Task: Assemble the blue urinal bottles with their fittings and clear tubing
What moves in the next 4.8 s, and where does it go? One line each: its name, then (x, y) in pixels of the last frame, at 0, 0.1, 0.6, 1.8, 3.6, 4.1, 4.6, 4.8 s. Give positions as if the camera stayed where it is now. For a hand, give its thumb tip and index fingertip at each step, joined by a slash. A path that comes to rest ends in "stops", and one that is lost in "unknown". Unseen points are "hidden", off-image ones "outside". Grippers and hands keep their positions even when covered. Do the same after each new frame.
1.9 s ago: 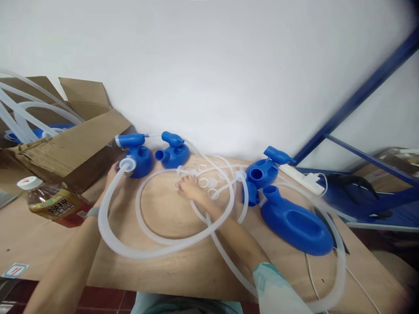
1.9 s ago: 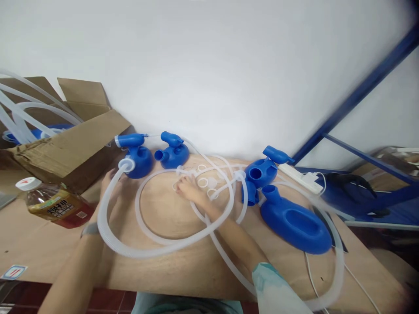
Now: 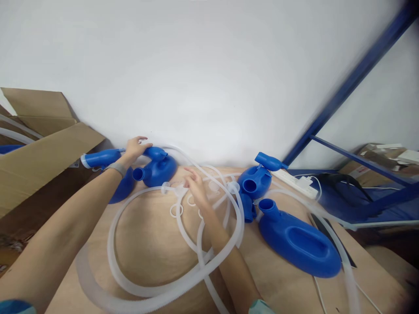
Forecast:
blue funnel with handle: (155, 154) (153, 153) (152, 155) (117, 154) (185, 159) (189, 160) (183, 184) (188, 186)
white plastic ring: (142, 142) (140, 142) (138, 145) hidden hidden hidden hidden (137, 177)
left hand: (153, 143)/(148, 139) (150, 144)/(145, 138) (148, 147)/(143, 142) (113, 143)/(110, 142) (130, 176)/(128, 173) unknown
right hand: (184, 176)/(182, 168) (179, 177)/(177, 171) (141, 185)/(144, 167) (150, 185)/(148, 168) (192, 155)/(195, 151) (198, 154)/(202, 150) (196, 173)/(201, 168) (205, 177)/(210, 168)

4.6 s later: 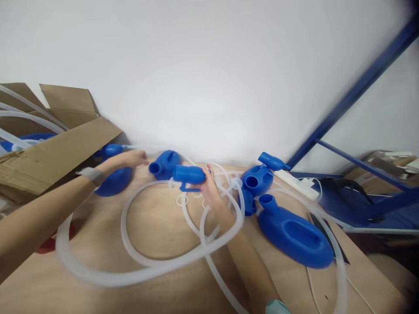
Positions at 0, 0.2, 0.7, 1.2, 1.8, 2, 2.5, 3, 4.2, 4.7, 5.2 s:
blue funnel with handle: (190, 175) (194, 177) (203, 176) (207, 185) (204, 185) (196, 184) (160, 218) (156, 223) stops
white plastic ring: hidden (155, 163) (186, 172) (182, 183) (179, 184) (177, 184) (147, 209) (143, 212) stops
white plastic ring: (182, 200) (182, 200) (182, 200) (182, 200) (182, 200) (182, 200) (182, 200) (176, 196) (154, 169) (157, 165) hidden
right hand: (202, 167)/(207, 163) (211, 170)/(215, 163) (218, 174)/(211, 165) (206, 199)/(207, 187) (203, 195)/(204, 182) (199, 181)/(198, 172) (181, 207)/(181, 201) (175, 197)/(176, 197) (164, 162)/(160, 157) (164, 162)/(160, 157) (164, 164)/(159, 160)

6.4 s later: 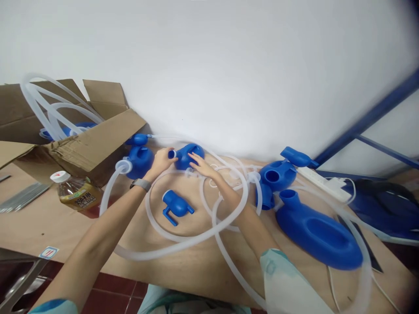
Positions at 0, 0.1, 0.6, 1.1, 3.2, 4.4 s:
blue funnel with handle: (177, 205) (177, 205) (177, 205) (177, 205) (259, 194) (261, 195)
blue urinal bottle: (188, 157) (182, 156) (214, 179) (244, 225) (253, 224) (253, 224)
clear tube with cap: (157, 228) (157, 228) (157, 228) (157, 228) (157, 223) (167, 247)
white plastic ring: (172, 154) (168, 149) (175, 159) (214, 192) (221, 193) hidden
left hand: (177, 157)/(174, 148) (174, 151)/(170, 142) (181, 171)/(181, 152) (210, 204)/(215, 183) (181, 176)/(178, 170) (220, 206)/(226, 184)
right hand: (190, 163)/(188, 154) (199, 163)/(197, 154) (235, 193)/(234, 160) (259, 221)/(253, 207) (275, 195)/(265, 192) (277, 197)/(265, 191)

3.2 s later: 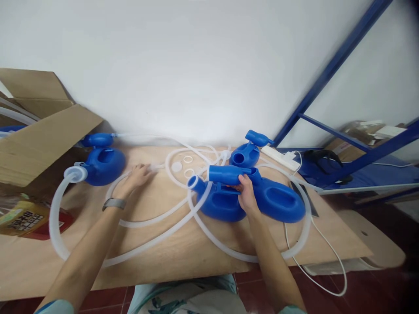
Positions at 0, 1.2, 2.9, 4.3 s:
blue funnel with handle: (228, 175) (229, 176) hidden (189, 167)
blue urinal bottle: (221, 202) (221, 202) (221, 202) (215, 213)
clear tube with cap: (134, 224) (139, 240) (136, 255) (133, 218)
left hand: (154, 172)/(151, 166) (191, 193)/(196, 172) (199, 195)/(200, 180) (191, 187)/(189, 181)

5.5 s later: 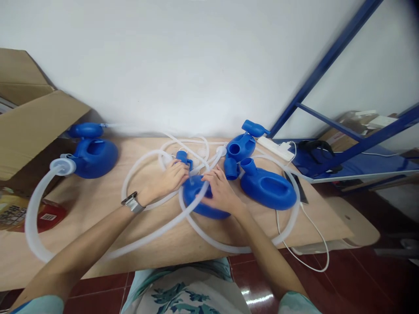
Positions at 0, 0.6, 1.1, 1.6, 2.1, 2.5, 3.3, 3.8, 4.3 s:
clear tube with cap: (125, 192) (121, 192) (123, 192) (123, 193) (123, 194) (123, 194) (121, 191) (104, 171) (124, 173)
left hand: (188, 175)/(188, 176) (192, 170)/(192, 172) (192, 175)/(192, 174) (191, 176)/(191, 175) (192, 176)/(192, 173) (191, 175)/(189, 171) (160, 195)/(161, 190) (126, 193)/(130, 190) (118, 203)/(124, 199)
right hand: (198, 194)/(199, 182) (194, 178)/(191, 177) (192, 180)/(190, 178) (191, 183)/(193, 175) (192, 182)/(194, 176) (192, 181)/(194, 178) (204, 181)/(206, 172) stops

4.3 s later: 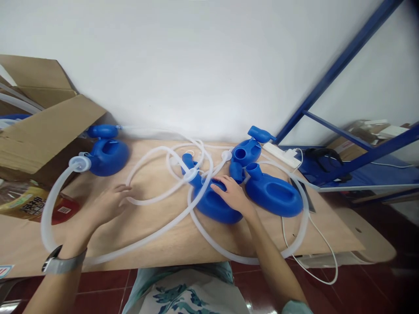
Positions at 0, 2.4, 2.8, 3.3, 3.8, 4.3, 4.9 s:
blue funnel with handle: (189, 161) (189, 161) (189, 161) (189, 161) (187, 161) (209, 144) (231, 145)
blue urinal bottle: (219, 201) (212, 193) stops
clear tube with cap: (133, 173) (133, 171) (77, 201) (86, 208) (65, 222) (59, 225) (92, 196)
left hand: (126, 201)/(132, 197) (171, 232)/(174, 225) (135, 163)/(146, 162) (163, 192)/(165, 187) (133, 224)/(143, 212) (147, 201)/(157, 189) (186, 161)/(192, 155)
right hand: (212, 184)/(211, 178) (170, 125)/(163, 125) (168, 193)/(162, 186) (184, 206)/(180, 196) (182, 161)/(187, 154) (206, 146)/(207, 133) (240, 139)/(247, 126)

